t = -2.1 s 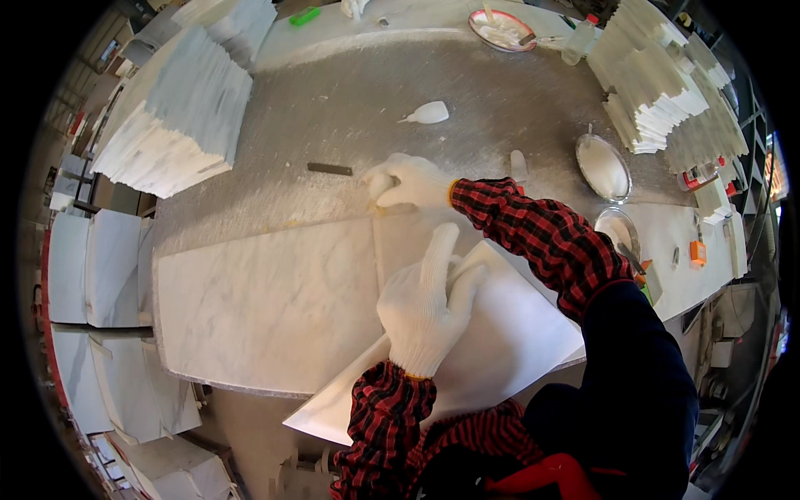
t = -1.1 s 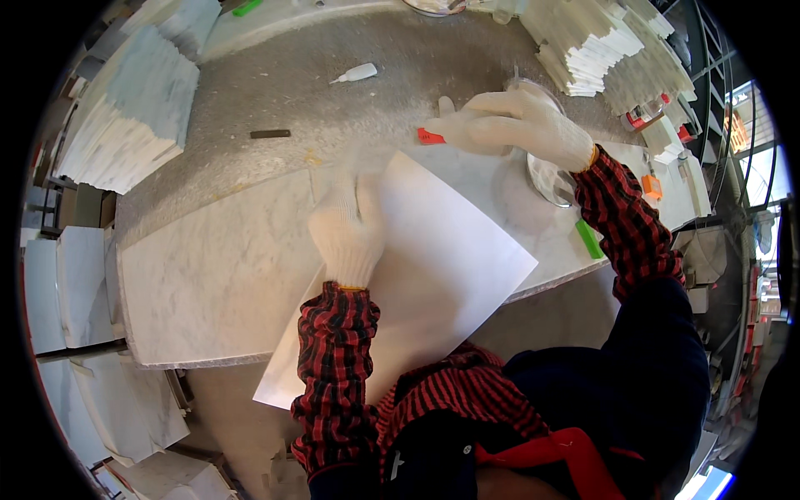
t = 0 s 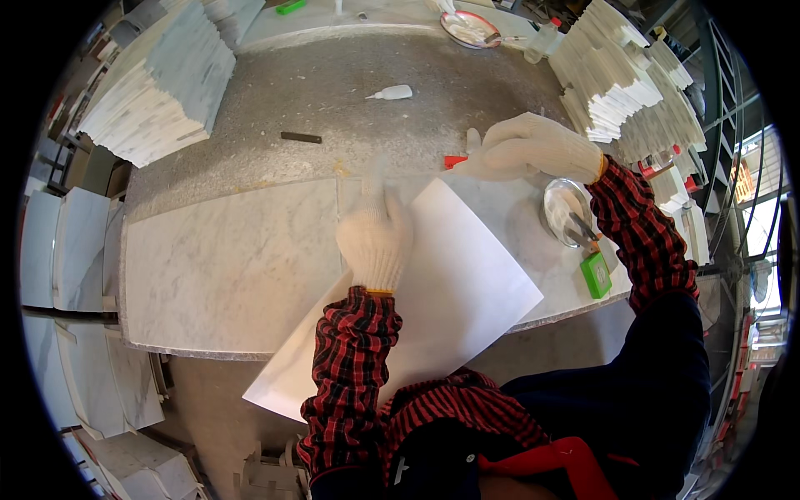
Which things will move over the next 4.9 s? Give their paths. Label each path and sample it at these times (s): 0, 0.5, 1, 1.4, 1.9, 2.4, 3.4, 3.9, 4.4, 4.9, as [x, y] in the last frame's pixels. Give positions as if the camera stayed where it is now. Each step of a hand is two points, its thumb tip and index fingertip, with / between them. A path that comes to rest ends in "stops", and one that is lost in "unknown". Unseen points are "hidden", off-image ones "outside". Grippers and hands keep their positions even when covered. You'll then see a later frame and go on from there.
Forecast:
white marble tile: [410, 297] [410, 297] [411, 297] [419, 292] [423, 302] [424, 306] [421, 299] [422, 286] stops
white glue squeeze bottle: [484, 165] [482, 167] [480, 147] [442, 114] [442, 129] stops
flat metal scraper blade: [576, 236] [576, 236] [576, 236] [572, 236] [569, 235] [567, 235] [542, 195] [464, 183] [461, 183] [509, 183]
right hand: [515, 171]/[483, 158] [507, 174]/[483, 158] [510, 162]/[479, 148] [439, 124]/[441, 117] [531, 162]/[540, 138] [583, 242]/[585, 236] [571, 210]/[557, 209] [500, 189]/[485, 188] [499, 190]/[486, 187] [541, 197]/[526, 197]

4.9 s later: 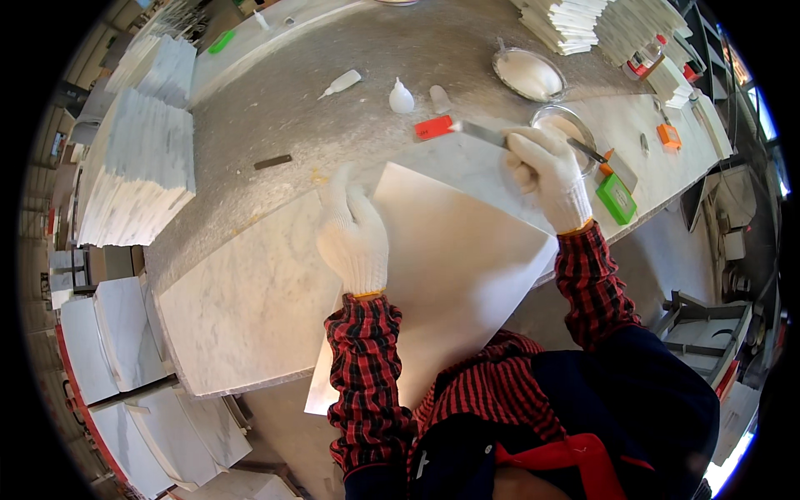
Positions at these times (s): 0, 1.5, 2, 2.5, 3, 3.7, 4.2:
white marble tile: [422, 275] [425, 285] [419, 293] [423, 303] [400, 304] [413, 321] [441, 286]
flat metal scraper blade: [481, 132] [426, 169] [574, 144] [457, 166] [461, 164] [544, 222] [562, 268]
left hand: [352, 190]/[350, 168] [352, 178]/[347, 162] [357, 183]/[352, 166] [358, 176]/[343, 157] [323, 432]/[325, 423] [253, 377]/[256, 366] [259, 261]/[265, 261]
right hand: [518, 138]/[504, 142] [464, 158]/[453, 158] [590, 144]/[589, 136] [481, 177]/[481, 167] [483, 170]/[485, 162] [562, 232]/[559, 227] [574, 280]/[570, 278]

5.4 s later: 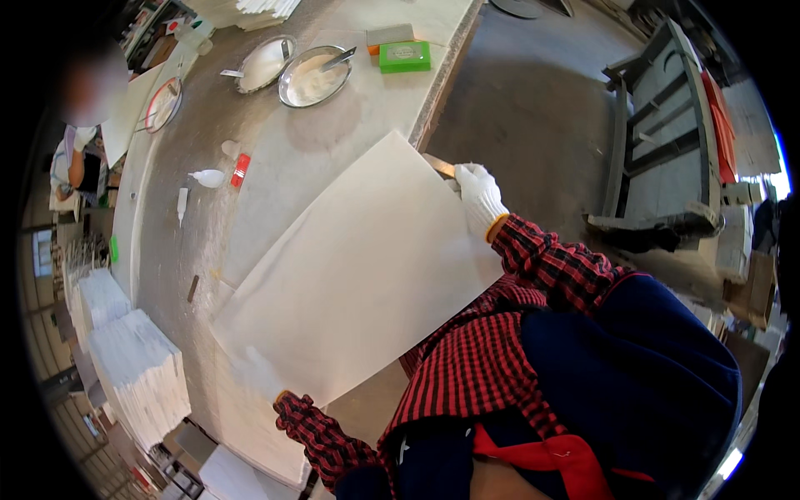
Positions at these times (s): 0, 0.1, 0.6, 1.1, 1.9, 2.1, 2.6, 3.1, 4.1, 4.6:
white marble tile: [356, 269] [363, 266] [367, 264] [361, 260] [364, 254] [365, 255] [365, 259] [367, 253] [367, 265] [361, 267]
flat metal scraper blade: [440, 165] [441, 170] [389, 128] [379, 138] [385, 142] [387, 143] [391, 147] [481, 93] [445, 184] [437, 164]
left hand: [247, 345]/[231, 351] [263, 325]/[242, 325] [394, 182]/[348, 154] [409, 179]/[363, 149] [414, 177]/[369, 151] unknown
right hand: [458, 166]/[455, 169] [457, 171]/[452, 173] [404, 109]/[401, 110] [393, 119]/[382, 122] [399, 125]/[387, 125] [403, 126]/[391, 126] [417, 137]/[398, 136] [505, 102]/[495, 98] [467, 191]/[466, 191] [460, 168]/[457, 170]

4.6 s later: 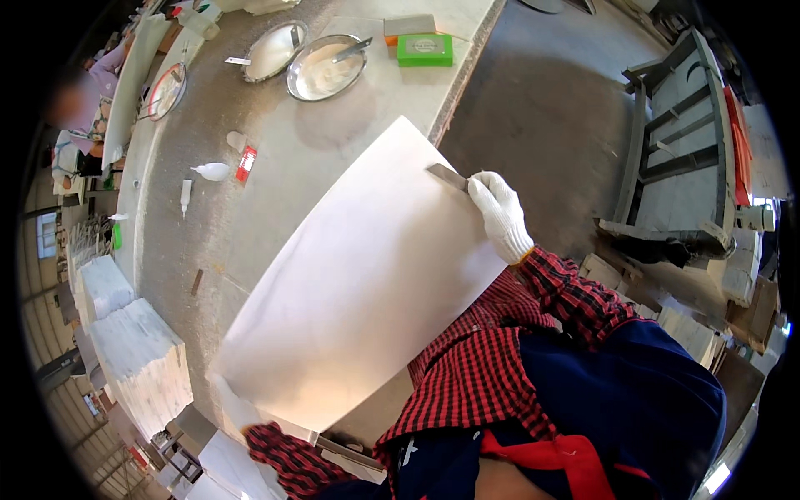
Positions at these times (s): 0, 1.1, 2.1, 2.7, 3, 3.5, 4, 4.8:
white marble tile: [362, 281] [324, 300] [274, 291] [275, 297] [274, 290] [274, 290] [270, 281] [275, 280]
flat metal scraper blade: [449, 176] [244, 207] [216, 199] [148, 229] [183, 208] [154, 232] [143, 233] [174, 226]
left hand: [215, 376]/[223, 365] [355, 450]/[351, 458] [242, 304]/[231, 313] [244, 303]/[234, 317] [244, 302]/[236, 314] [248, 302]/[238, 314] [246, 295]/[234, 305] [247, 299]/[236, 305]
right hand: [473, 183]/[470, 184] [263, 183]/[266, 178] [225, 173]/[240, 182] [165, 220]/[172, 235] [197, 196]/[207, 214] [162, 225]/[174, 244] [150, 227]/[171, 237] [176, 206]/[193, 212]

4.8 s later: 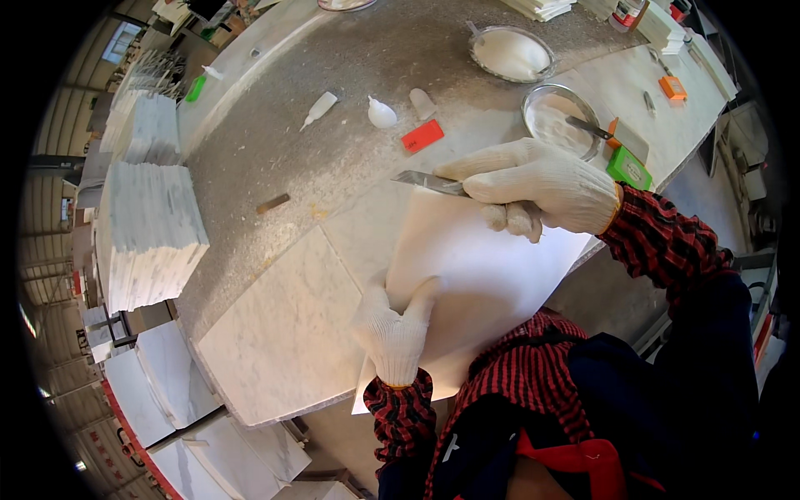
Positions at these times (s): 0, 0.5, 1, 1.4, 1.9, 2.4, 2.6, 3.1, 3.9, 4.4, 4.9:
white marble tile: [469, 278] [470, 278] [469, 275] [474, 272] [473, 275] [470, 282] [467, 287] [464, 287] [446, 293] [448, 292] [462, 283]
flat metal scraper blade: [429, 182] [433, 184] [434, 144] [408, 224] [502, 78] [564, 135] [585, 137] [563, 153] [548, 136] [566, 121] [550, 128]
left hand: [432, 279]/[398, 269] [433, 278]/[399, 269] [431, 277]/[396, 269] [435, 275]/[400, 262] [437, 273]/[398, 262] [417, 268]/[381, 254] [413, 268]/[377, 254] [411, 261]/[383, 253] [351, 244]/[308, 219] [335, 241]/[294, 221] [340, 236]/[298, 211]
right hand: [476, 184]/[449, 178] [482, 187]/[451, 182] [476, 140]/[445, 146] [402, 195]/[401, 208] [548, 95]/[523, 82] [588, 147]/[574, 137] [605, 162]/[595, 143] [583, 180]/[572, 164] [554, 149]/[540, 134] [596, 141]/[582, 128] [570, 127]/[562, 124]

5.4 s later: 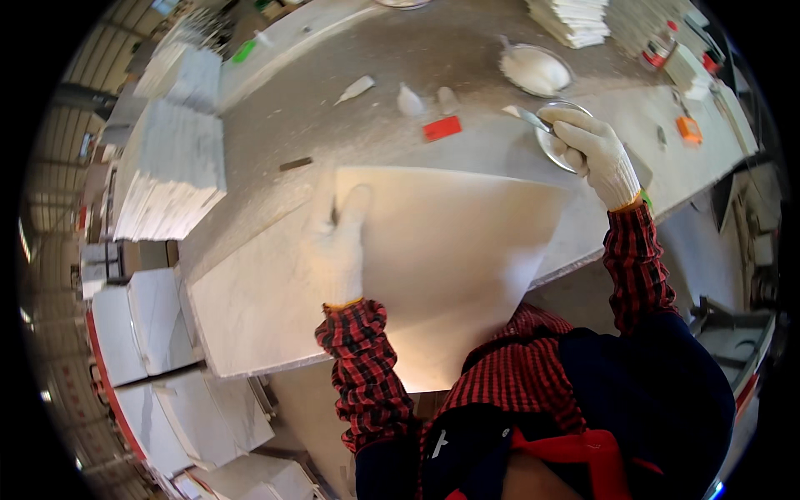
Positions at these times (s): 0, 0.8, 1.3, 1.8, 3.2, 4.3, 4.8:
white glue squeeze bottle: [410, 101] [410, 101] [410, 101] [410, 101] [410, 101] [422, 90] [393, 134]
flat metal scraper blade: [528, 117] [376, 151] [372, 154] [370, 154] [591, 163] hidden hidden
left hand: [361, 192]/[329, 167] [368, 192]/[342, 170] [368, 192]/[345, 168] [367, 192]/[345, 167] [378, 191]/[340, 168] stops
right hand: [562, 125]/[542, 117] [413, 156]/[393, 146] [408, 142]/[393, 145] [403, 142]/[390, 144] [575, 129]/[573, 125] [434, 97]/[428, 99] [410, 118]/[406, 122]

